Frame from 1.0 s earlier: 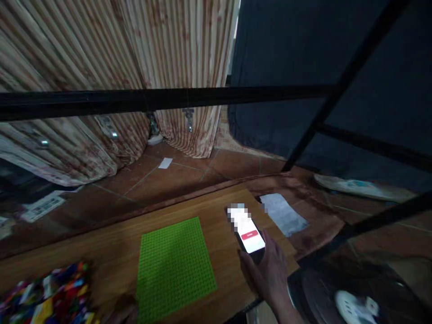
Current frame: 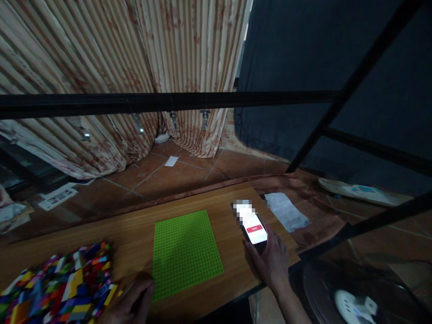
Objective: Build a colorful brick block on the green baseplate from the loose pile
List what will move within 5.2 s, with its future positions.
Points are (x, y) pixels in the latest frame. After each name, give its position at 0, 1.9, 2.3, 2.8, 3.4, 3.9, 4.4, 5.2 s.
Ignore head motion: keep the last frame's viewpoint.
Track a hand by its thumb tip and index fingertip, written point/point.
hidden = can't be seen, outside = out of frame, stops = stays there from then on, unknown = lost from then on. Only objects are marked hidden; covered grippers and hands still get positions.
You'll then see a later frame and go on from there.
red brick: hidden hidden hidden hidden (150, 292) (143, 285) (136, 284) (128, 290)
yellow brick: hidden hidden hidden hidden (154, 299) hidden hidden (132, 302)
dark blue brick piece: hidden hidden hidden outside (141, 311) (137, 298) (117, 306) hidden
left hand: (150, 289)/(153, 284) outside outside outside (139, 321)/(147, 292) (137, 301)/(145, 294) (116, 292)/(123, 290) (131, 300)/(131, 297)
right hand: (249, 241)/(265, 225) (170, 313)/(171, 289) outside outside (141, 308)/(146, 294) (140, 294)/(142, 286) (138, 281)/(139, 274) (126, 294)/(126, 298)

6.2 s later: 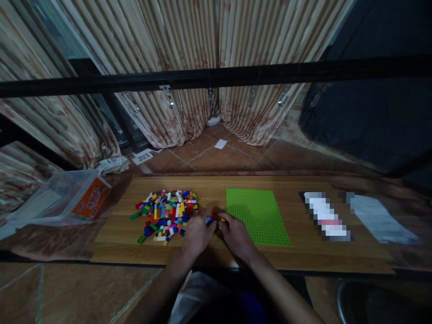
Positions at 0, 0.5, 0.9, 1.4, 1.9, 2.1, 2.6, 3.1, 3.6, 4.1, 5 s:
dark blue brick piece: (209, 220) (206, 213) (202, 214) (200, 220) (208, 230) (207, 228) (205, 235) (205, 209) (197, 215) stops
left hand: (214, 222)/(215, 219) (206, 209)/(209, 209) (202, 210)/(203, 209) (198, 215)/(200, 212) (209, 226)/(208, 219) (208, 227)/(206, 219) (207, 235)/(205, 228) (173, 222)/(175, 214) (155, 224)/(157, 214) (137, 242)/(138, 229) (164, 238)/(163, 223)
right hand: (221, 222)/(214, 215) (220, 225)/(214, 219) (221, 245)/(216, 234) (211, 229)/(206, 225) (214, 219)/(212, 219) (211, 224)/(211, 220) (207, 235)/(206, 229) (202, 212)/(198, 204) (203, 213)/(198, 208) (179, 218)/(172, 214) (213, 216)/(213, 208)

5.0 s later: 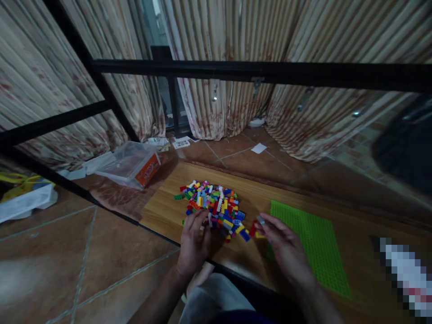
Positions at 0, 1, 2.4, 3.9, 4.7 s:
gray brick: (261, 221) (300, 242) stops
blue and yellow brick stack: (242, 232) (228, 223) (238, 222) stops
left hand: (207, 227)/(210, 213) (215, 230)/(220, 220) (225, 220)/(225, 215) (237, 218)/(238, 225) (237, 214)/(236, 215)
right hand: (264, 224)/(260, 215) (232, 230)/(231, 220) (238, 230)/(241, 220) (242, 212)/(237, 209) (241, 211)/(238, 209)

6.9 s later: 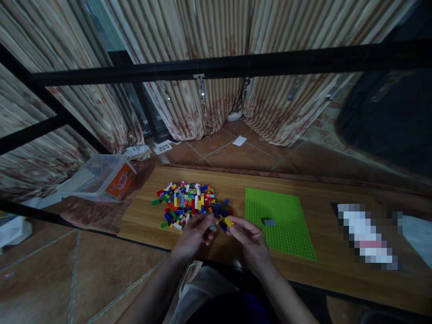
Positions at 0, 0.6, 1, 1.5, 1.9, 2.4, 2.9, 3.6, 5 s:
gray brick: (269, 221) (269, 221) (269, 221) (269, 221) (273, 216) (277, 211) (281, 205) (285, 203) (285, 202)
small light blue brick: hidden hidden (215, 216) (239, 212) (258, 209) (264, 204) stops
left hand: (214, 216)/(215, 224) (202, 218)/(202, 207) (200, 223)/(200, 210) (201, 230)/(199, 213) (213, 227)/(213, 212) (253, 214)/(260, 203) (258, 206)/(262, 197) (242, 210)/(247, 201) (256, 199)/(257, 203)
right hand: (232, 229)/(229, 220) (229, 230)/(222, 221) (219, 219)/(214, 216) (220, 216)/(217, 216) (259, 209)/(257, 211) (271, 218)/(268, 209) (279, 209)/(275, 207) (284, 206)/(280, 203) (282, 205)/(279, 202)

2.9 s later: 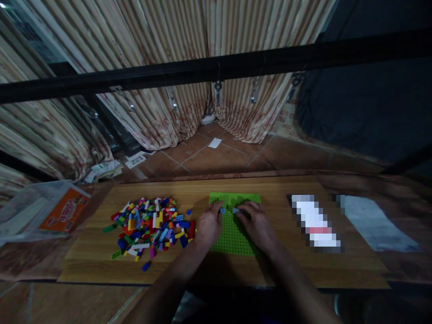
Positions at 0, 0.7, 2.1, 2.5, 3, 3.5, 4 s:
small light blue brick: (223, 211) (223, 211) (223, 211) (223, 211) (225, 209) (234, 209) hidden
left hand: (219, 214)/(224, 204) (200, 223)/(205, 211) (216, 207)/(219, 211) (218, 202)/(219, 205) (216, 208)/(221, 204) (222, 212)/(227, 210) (223, 212)/(228, 210)
right hand: (238, 214)/(235, 212) (241, 210)/(240, 207) (240, 210)/(239, 206) (241, 210)/(239, 204) (227, 215)/(225, 206) (235, 212)/(232, 207) (231, 214)/(227, 208)

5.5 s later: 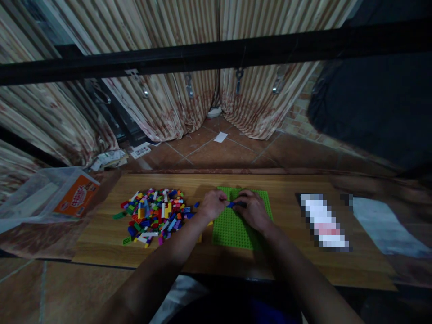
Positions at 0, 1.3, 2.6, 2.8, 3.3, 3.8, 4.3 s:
left hand: (226, 202)/(227, 202) (229, 208)/(232, 203) (228, 207)/(232, 204) (229, 206)/(232, 204) (237, 203)/(233, 203) stops
right hand: (235, 206)/(232, 204) (242, 207)/(239, 202) (242, 207)/(238, 205) (241, 208)/(237, 205) (240, 207)/(236, 204) (240, 206)/(235, 205) (246, 206)/(246, 195)

